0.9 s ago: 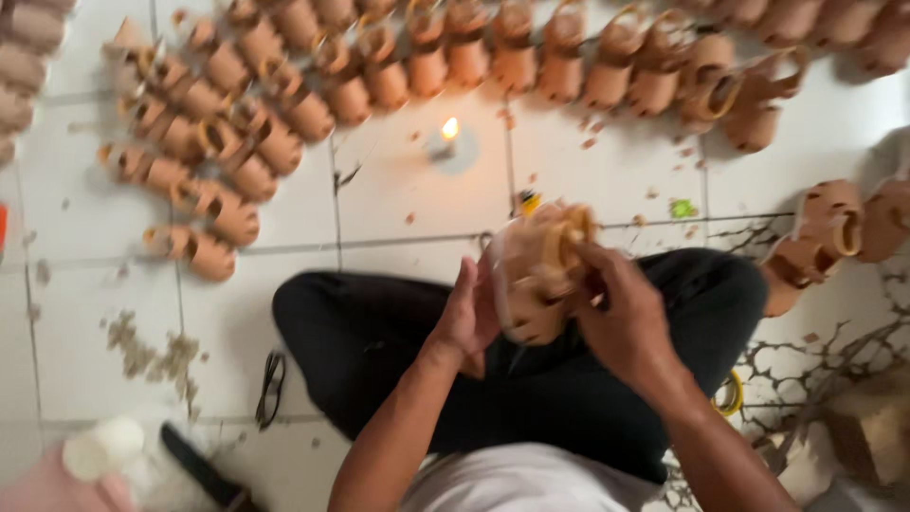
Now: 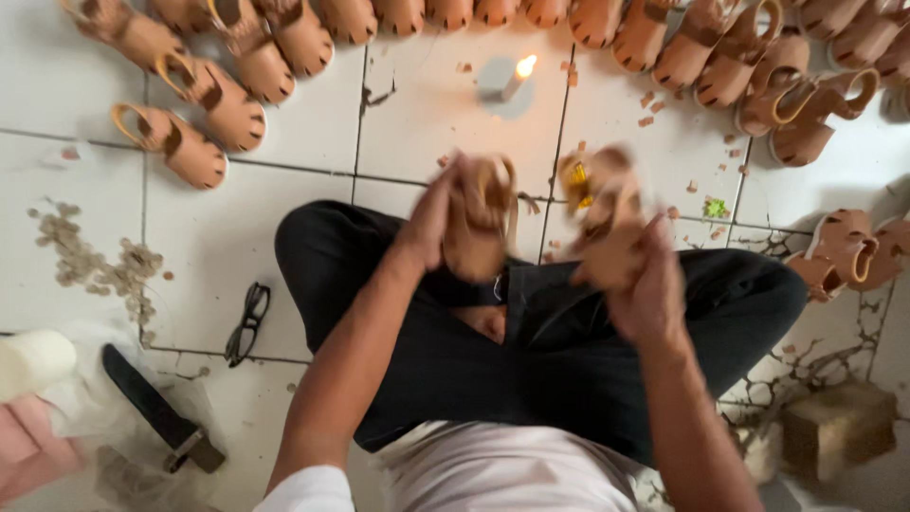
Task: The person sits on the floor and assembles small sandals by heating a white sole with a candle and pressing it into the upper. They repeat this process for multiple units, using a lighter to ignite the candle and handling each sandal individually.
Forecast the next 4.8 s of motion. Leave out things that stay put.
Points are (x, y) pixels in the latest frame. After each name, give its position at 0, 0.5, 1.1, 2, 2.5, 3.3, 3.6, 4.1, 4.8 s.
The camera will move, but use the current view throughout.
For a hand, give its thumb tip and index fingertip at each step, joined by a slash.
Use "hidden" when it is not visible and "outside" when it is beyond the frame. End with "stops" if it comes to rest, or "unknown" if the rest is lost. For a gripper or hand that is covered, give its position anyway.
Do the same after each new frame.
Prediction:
small tan sandal: (479, 220) (464, 172) (468, 172) (469, 170) (470, 170) (471, 172) (475, 172) (450, 167) (450, 167)
small tan sandal: (606, 216) (631, 82) (586, 50) (586, 49) (609, 9) (604, 37) (581, 40) (511, 202) (508, 242)
left hand: (454, 160)/(492, 173) (435, 136)/(432, 129) (445, 135)/(441, 127) (449, 132)/(445, 128) (451, 132)/(442, 127) (453, 134)/(444, 129) (458, 137)/(444, 129) (509, 230)/(518, 204) (518, 250)/(521, 212)
right hand: (658, 218)/(615, 198) (675, 79)/(660, 58) (628, 33)/(618, 28) (615, 41)/(613, 26) (593, 75)/outside (597, 79)/(626, 7) (582, 77)/(603, 10) (535, 207)/(554, 148) (534, 229)/(512, 225)

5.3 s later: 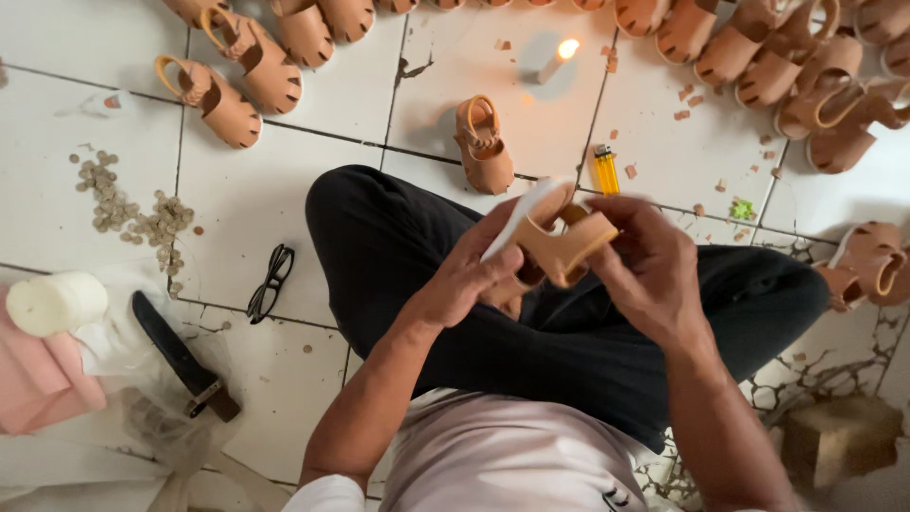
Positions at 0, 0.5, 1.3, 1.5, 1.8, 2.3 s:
small tan sandal: (549, 236) (580, 294) (589, 296) (592, 296) (524, 255) (511, 252)
left hand: (514, 249)/(543, 209) (563, 350)/(565, 244) (576, 350)/(581, 249) (574, 348)/(583, 251) (493, 225)/(556, 224) (470, 219)/(535, 219)
right hand: (590, 241)/(590, 205) (590, 307)/(609, 253) (598, 312)/(610, 263) (603, 286)/(612, 259) (646, 255)/(606, 233) (590, 269)/(574, 227)

